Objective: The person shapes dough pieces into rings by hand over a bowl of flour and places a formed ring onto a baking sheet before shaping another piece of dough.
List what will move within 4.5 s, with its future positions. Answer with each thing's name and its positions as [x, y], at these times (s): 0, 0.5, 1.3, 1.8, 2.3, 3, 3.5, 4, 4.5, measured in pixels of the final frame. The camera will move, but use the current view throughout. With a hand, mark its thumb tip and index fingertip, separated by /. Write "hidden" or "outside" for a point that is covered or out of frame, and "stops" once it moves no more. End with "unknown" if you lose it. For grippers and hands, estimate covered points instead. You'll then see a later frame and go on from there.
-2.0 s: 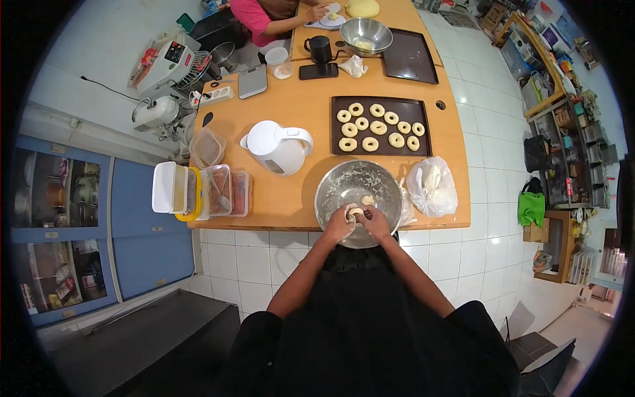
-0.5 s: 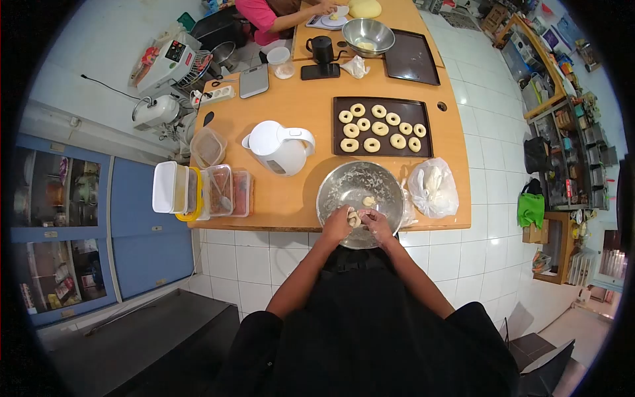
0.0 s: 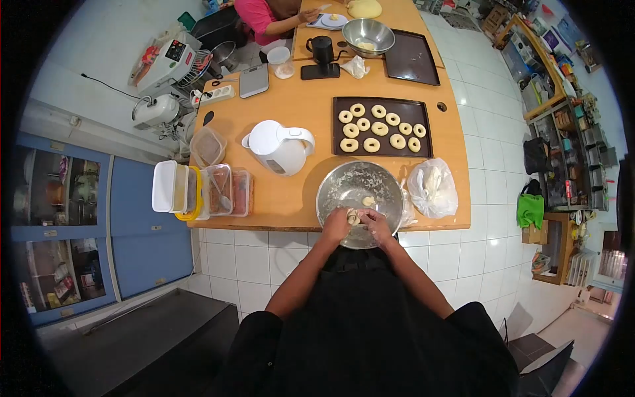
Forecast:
pale dough ring: [353, 218] [354, 216] [355, 215] [358, 216] [356, 200] [416, 113] [411, 116] stops
left hand: [350, 219]/[349, 210] [350, 219]/[352, 207] [357, 218]/[354, 208] [354, 210]/[355, 207] [358, 204]/[361, 190] [420, 112]/[419, 107] [404, 109]/[403, 104] [381, 216]/[368, 193] [380, 202]/[377, 192]
right hand: [360, 214]/[357, 213] [361, 212]/[359, 213] [363, 212]/[360, 212] [364, 213]/[360, 213] [371, 209]/[370, 208] [392, 202]/[387, 199] [397, 199]/[392, 197] stops

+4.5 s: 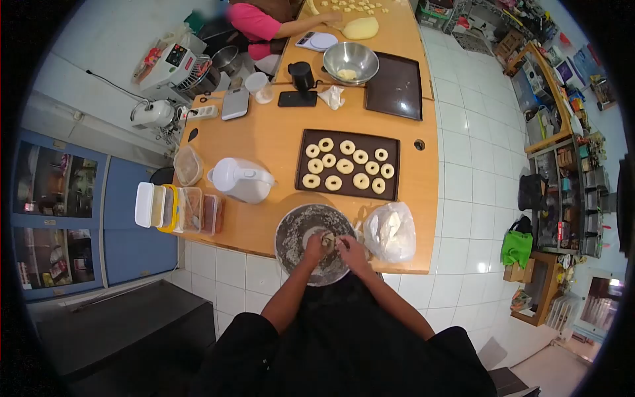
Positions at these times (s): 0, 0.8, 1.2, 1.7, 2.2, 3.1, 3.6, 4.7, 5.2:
small lump of dough: [328, 243] [316, 253] [314, 245] hidden hidden hidden hidden hidden hidden
left hand: [329, 243]/[329, 232] [316, 237]/[326, 242] [311, 233]/[316, 228] [312, 236]/[327, 237] [310, 231]/[323, 231] [309, 234]/[324, 233] [323, 240]/[330, 234] [324, 237]/[327, 230] [325, 235]/[317, 221]
right hand: [340, 242]/[339, 239] [320, 253]/[317, 247] [318, 247]/[315, 238] [327, 239]/[312, 241] [333, 235]/[310, 236] [325, 235]/[310, 237] [335, 234]/[314, 234] [337, 235]/[318, 231] [328, 235]/[314, 230]

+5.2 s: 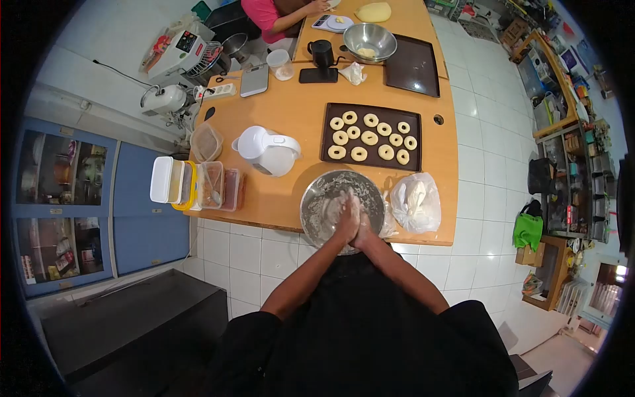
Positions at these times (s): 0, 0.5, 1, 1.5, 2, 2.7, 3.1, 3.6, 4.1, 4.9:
left hand: [356, 202]/[346, 189] [357, 202]/[356, 187] [360, 212]/[359, 194] [361, 210]/[354, 196] [357, 204]/[345, 188] [334, 198]/[337, 197] [346, 206]/[349, 206] [339, 196]/[346, 189] [338, 202]/[345, 199] [339, 198]/[343, 193]

